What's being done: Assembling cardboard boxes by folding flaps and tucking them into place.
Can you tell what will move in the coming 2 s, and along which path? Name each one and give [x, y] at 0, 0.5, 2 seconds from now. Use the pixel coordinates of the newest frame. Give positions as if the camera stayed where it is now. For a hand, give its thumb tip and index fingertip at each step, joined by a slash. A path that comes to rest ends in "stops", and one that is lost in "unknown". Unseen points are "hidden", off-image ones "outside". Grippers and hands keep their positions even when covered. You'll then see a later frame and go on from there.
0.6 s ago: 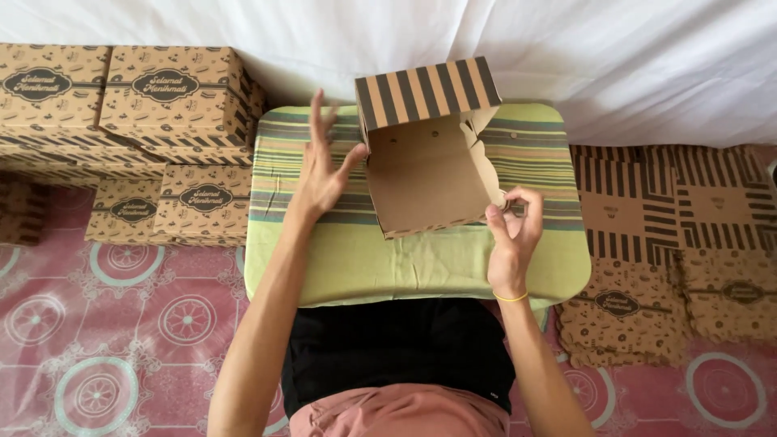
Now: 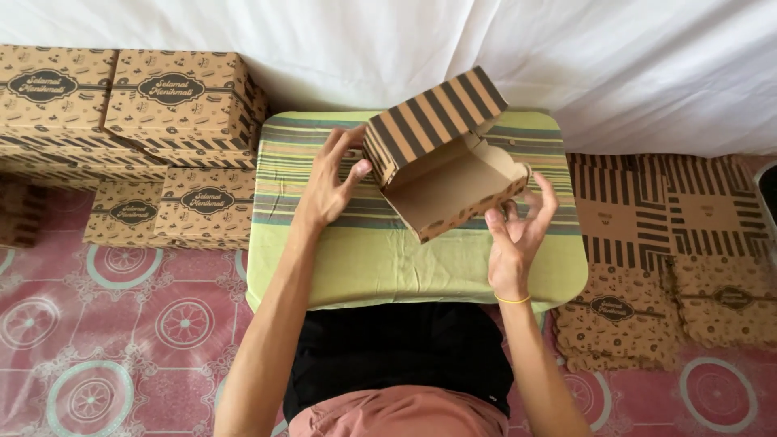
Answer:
striped brown cardboard box: [446, 155] [436, 139] [407, 146]
left hand: [372, 162]/[372, 122] [395, 192]/[381, 138] [365, 158]/[329, 110]
right hand: [483, 207]/[536, 173] [428, 193]/[455, 131] [451, 190]/[406, 120]

